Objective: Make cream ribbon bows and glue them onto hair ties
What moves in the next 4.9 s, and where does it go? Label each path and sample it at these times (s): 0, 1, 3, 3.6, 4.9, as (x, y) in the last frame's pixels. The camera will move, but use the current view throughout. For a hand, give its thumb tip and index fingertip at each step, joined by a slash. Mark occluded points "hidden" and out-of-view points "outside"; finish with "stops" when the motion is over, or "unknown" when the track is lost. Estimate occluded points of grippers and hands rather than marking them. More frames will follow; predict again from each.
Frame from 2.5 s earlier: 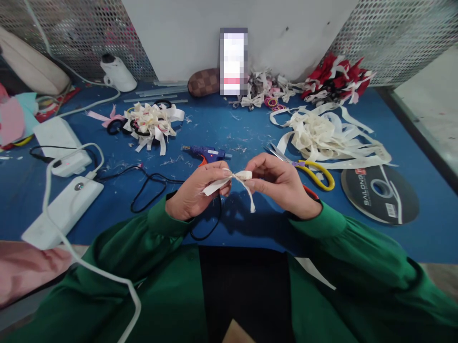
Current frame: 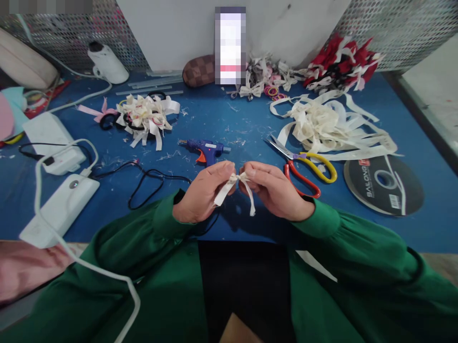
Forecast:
cream ribbon bow: (237, 179) (243, 181) (232, 184) (219, 138) (227, 125)
left hand: (237, 164)/(224, 184) (243, 172)/(229, 186) (237, 171)/(222, 185) (227, 106)/(210, 143) (234, 127)/(215, 126)
right hand: (243, 171)/(255, 185) (245, 191)/(256, 186) (234, 175)/(243, 191) (227, 124)/(246, 157) (231, 126)/(244, 124)

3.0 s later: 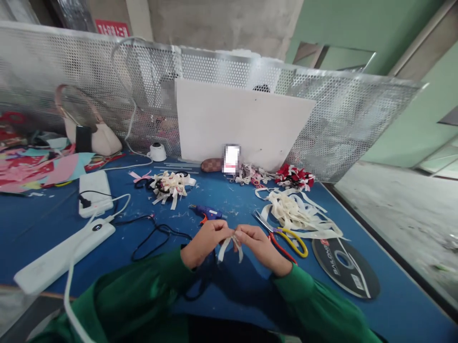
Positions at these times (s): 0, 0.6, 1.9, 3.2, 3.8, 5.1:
cream ribbon bow: (233, 239) (232, 206) (235, 201) (235, 196) (233, 195) (235, 192)
left hand: (237, 230)/(225, 239) (238, 195)/(226, 208) (238, 202)/(229, 200) (238, 195)/(235, 197) (236, 196)/(232, 198) (233, 197)/(230, 199)
right hand: (235, 230)/(239, 247) (236, 201)/(243, 218) (237, 202)/(243, 202) (235, 196)/(237, 201) (229, 205)/(231, 214) (241, 192)/(241, 197)

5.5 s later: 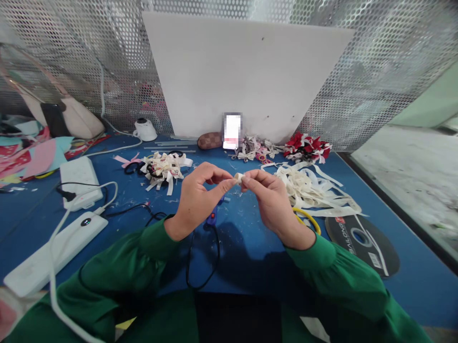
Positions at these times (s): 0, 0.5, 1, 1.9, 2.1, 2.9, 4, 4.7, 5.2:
cream ribbon bow: (238, 178) (236, 184) (237, 184) (235, 185) (235, 185) (233, 182) (234, 185) (234, 184) (239, 194)
left hand: (237, 180)/(234, 179) (237, 185)/(233, 188) (239, 187)/(234, 189) (232, 184)/(232, 188) (232, 184)/(232, 188) (228, 176)/(228, 178) (238, 179)/(235, 186) (237, 180)/(234, 184) (246, 187)/(237, 200)

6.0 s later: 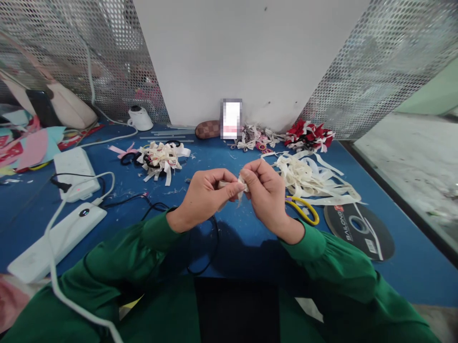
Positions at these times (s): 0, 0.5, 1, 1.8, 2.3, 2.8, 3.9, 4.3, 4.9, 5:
cream ribbon bow: (240, 184) (241, 179) (242, 175) (239, 176) (238, 180) (240, 183) (238, 181) stops
left hand: (251, 184)/(237, 192) (247, 180)/(241, 178) (243, 177)/(237, 183) (237, 172)/(239, 172) (232, 172)/(237, 173) (234, 172)/(238, 173) (235, 173)/(238, 175) (232, 173)/(236, 176) (241, 177)/(235, 175) (242, 178)/(232, 178)
right hand: (243, 170)/(245, 179) (250, 166)/(251, 174) (253, 161)/(249, 162) (239, 173)/(246, 179) (241, 174)/(241, 181) (242, 178)/(240, 181) (243, 175)/(244, 181) (245, 170)/(247, 175) (239, 169)/(244, 176) (238, 170)/(243, 176)

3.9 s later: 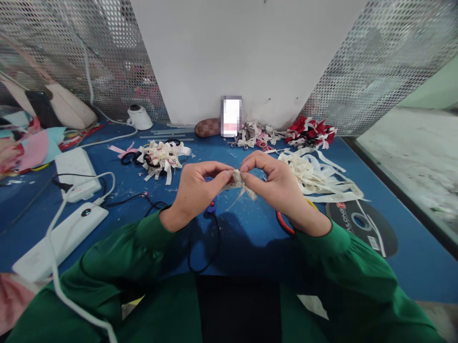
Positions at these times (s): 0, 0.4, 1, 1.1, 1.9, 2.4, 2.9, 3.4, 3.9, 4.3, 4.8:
cream ribbon bow: (238, 179) (238, 176) (237, 174) (236, 176) (238, 174) (239, 175) (239, 175) (235, 178) (234, 178) (227, 183) (239, 203)
left hand: (234, 171)/(238, 174) (232, 171)/(235, 174) (240, 175)/(235, 173) (242, 176)/(232, 177) (239, 171)/(231, 173) (240, 171)/(230, 177) (241, 173)/(238, 176) (235, 174)/(231, 182) (239, 171)/(231, 180) (229, 178)/(222, 189) (239, 200)/(237, 204)
right hand: (243, 173)/(244, 179) (245, 168)/(246, 173) (238, 167)/(244, 174) (238, 168)/(243, 175) (240, 165)/(242, 165) (239, 172)/(240, 174) (239, 171)/(240, 174) (238, 173)/(242, 178) (236, 175)/(240, 177) (235, 183)/(237, 177) (239, 198)/(242, 204)

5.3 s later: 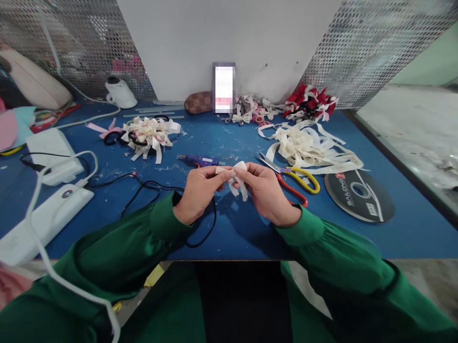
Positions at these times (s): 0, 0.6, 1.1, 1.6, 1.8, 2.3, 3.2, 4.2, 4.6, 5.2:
cream ribbon bow: (235, 174) (231, 173) (230, 175) (233, 187) (233, 186) (228, 179) (229, 177) (233, 176) (233, 176) (231, 181)
left hand: (235, 171)/(235, 175) (232, 169)/(231, 174) (232, 171)/(230, 176) (240, 186)/(231, 194) (239, 186)/(232, 194) (235, 179)/(230, 187) (236, 176)/(230, 185) (228, 171)/(230, 178) (227, 171)/(226, 179) (226, 173)/(224, 182)
right hand: (234, 167)/(236, 175) (236, 168)/(239, 174) (235, 169)/(235, 175) (239, 172)/(240, 182) (239, 173)/(240, 183) (231, 171)/(233, 181) (233, 170)/(234, 178) (234, 170)/(234, 178) (232, 172)/(233, 180) (227, 180)/(232, 188)

